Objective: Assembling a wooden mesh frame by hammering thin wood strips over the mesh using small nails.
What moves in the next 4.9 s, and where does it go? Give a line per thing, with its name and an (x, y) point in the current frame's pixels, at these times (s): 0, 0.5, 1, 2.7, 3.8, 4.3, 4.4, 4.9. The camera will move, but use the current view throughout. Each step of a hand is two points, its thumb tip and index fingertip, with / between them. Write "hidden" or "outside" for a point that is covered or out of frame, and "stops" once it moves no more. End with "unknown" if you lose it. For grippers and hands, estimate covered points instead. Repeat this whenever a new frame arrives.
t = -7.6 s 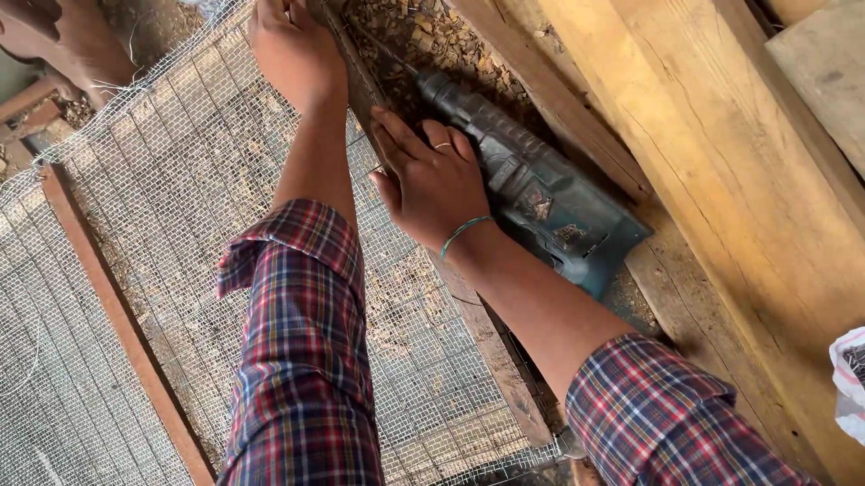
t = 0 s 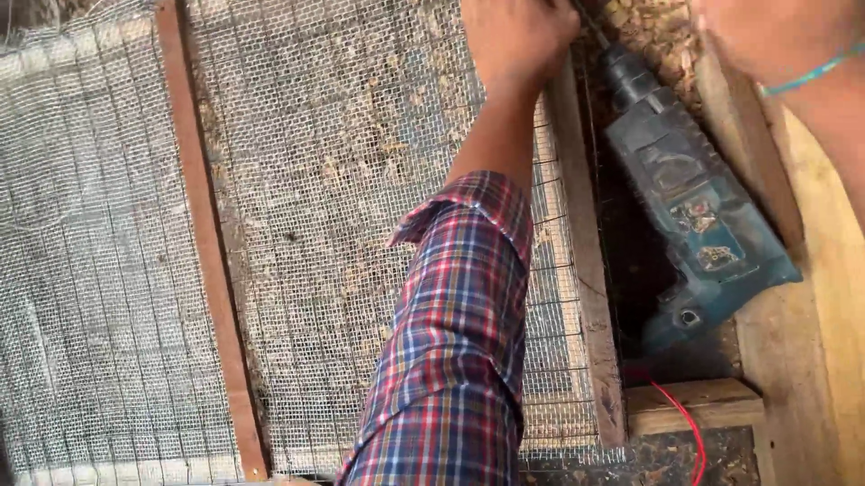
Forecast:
wooden frame with wire mesh: (210, 250) (210, 250) (210, 250) (210, 250) (262, 255) (273, 311) stops
right hand: (633, 0)/(665, 31) outside/(688, 13) unknown

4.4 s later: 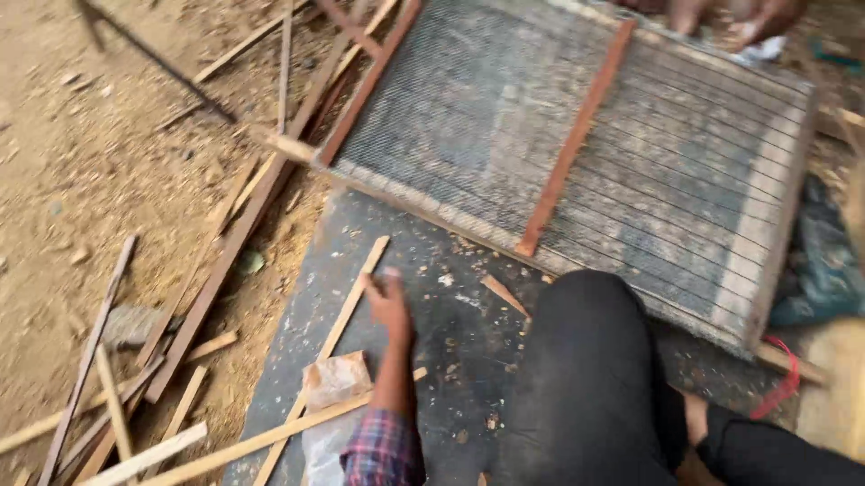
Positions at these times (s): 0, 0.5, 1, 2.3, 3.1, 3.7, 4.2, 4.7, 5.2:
hammer with wooden handle: hidden (780, 463) outside hidden (716, 413) (652, 453) (713, 378) (790, 283) outside
small metal nail: hidden hidden hidden hidden hidden (760, 157) (773, 146) (798, 150) hidden
left hand: (384, 280)/(369, 278) (517, 253)/(512, 235) (481, 244)/(440, 231) outside outside (762, 160)/(772, 150) (782, 144)/(786, 141) (795, 158)/(804, 142) (793, 157)/(787, 118)

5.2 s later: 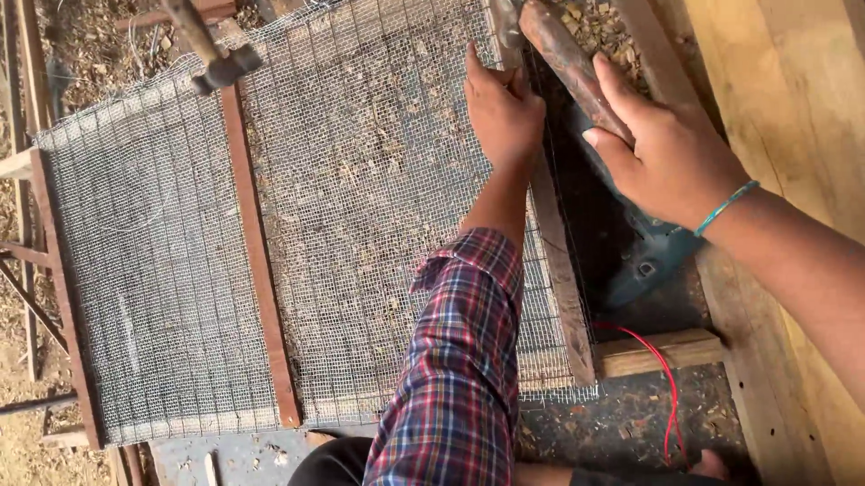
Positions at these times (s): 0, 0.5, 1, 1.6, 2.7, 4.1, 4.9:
hammer with wooden handle: (568, 65) (577, 62) (577, 60) (562, 71) (625, 53) (548, 106) (552, 90)
left hand: (520, 77)/(468, 44) (512, 80)/(457, 48) (515, 81)/(460, 50) (516, 90)/(454, 50) (521, 112)/(491, 96) stops
right hand: (592, 140)/(600, 55) (591, 132)/(602, 39) (593, 129)/(606, 35) (587, 141)/(598, 60) (598, 81)/(605, 3) (576, 154)/(590, 87) (561, 154)/(581, 90)

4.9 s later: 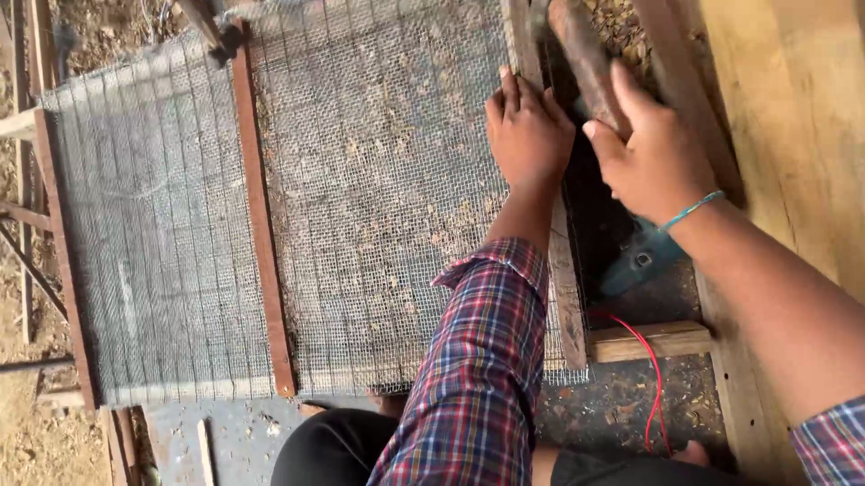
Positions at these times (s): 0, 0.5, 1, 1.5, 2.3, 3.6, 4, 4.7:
hammer with wooden handle: (585, 61) (715, 197) outside (642, 469) (642, 469) outside outside (596, 465)
small metal nail: hidden hidden hidden hidden hidden hidden (474, 426) (530, 253)
left hand: (548, 91)/(518, 77) (549, 89)/(522, 71) (561, 61)/(534, 42) (524, 60)/(494, 44) (517, 56)/(487, 41) outside (486, 422)/(483, 403) (545, 246)/(543, 240)
right hand: (588, 131)/(614, 63) (736, 292)/(729, 283) outside/(596, 471) (831, 444)/(841, 427) outside outside outside/(610, 456) outside/(609, 435)

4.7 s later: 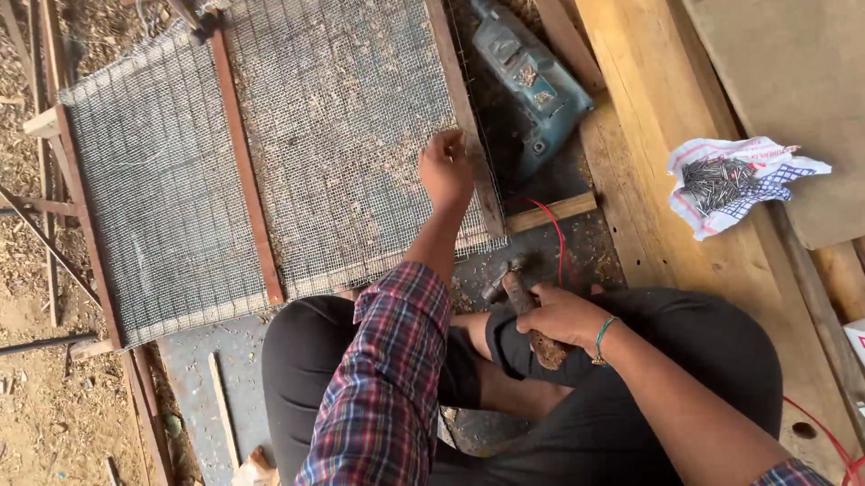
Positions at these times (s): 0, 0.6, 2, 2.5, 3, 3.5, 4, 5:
hammer with wooden handle: (524, 308) (530, 305) (533, 302) (531, 305) (549, 114) (506, 109) (497, 106) (501, 89)
small metal nail: (450, 149) (458, 124) (465, 109) hidden hidden hidden hidden hidden
left hand: (460, 141)/(457, 136) (459, 118)/(460, 116) (465, 103)/(464, 102) (463, 100)/(444, 78) (461, 106)/(441, 86) (467, 110)/(429, 83) (467, 112)/(428, 84) (464, 111)/(423, 88)
right hand: (519, 324)/(538, 291) (522, 320)/(533, 293) (521, 313)/(533, 314) (529, 329)/(524, 319) (550, 188)/(544, 138) (517, 156)/(531, 112) (510, 155)/(521, 109) (511, 144)/(525, 97)

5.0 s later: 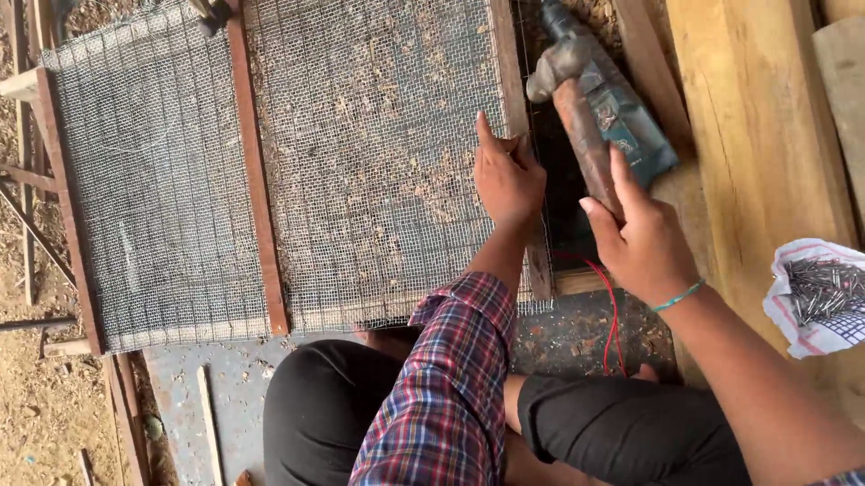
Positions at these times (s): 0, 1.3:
hammer with wooden handle: (584, 135) (610, 148)
left hand: (523, 142)/(478, 113) (531, 167)/(463, 137)
right hand: (589, 207)/(613, 150) (619, 218)/(643, 151)

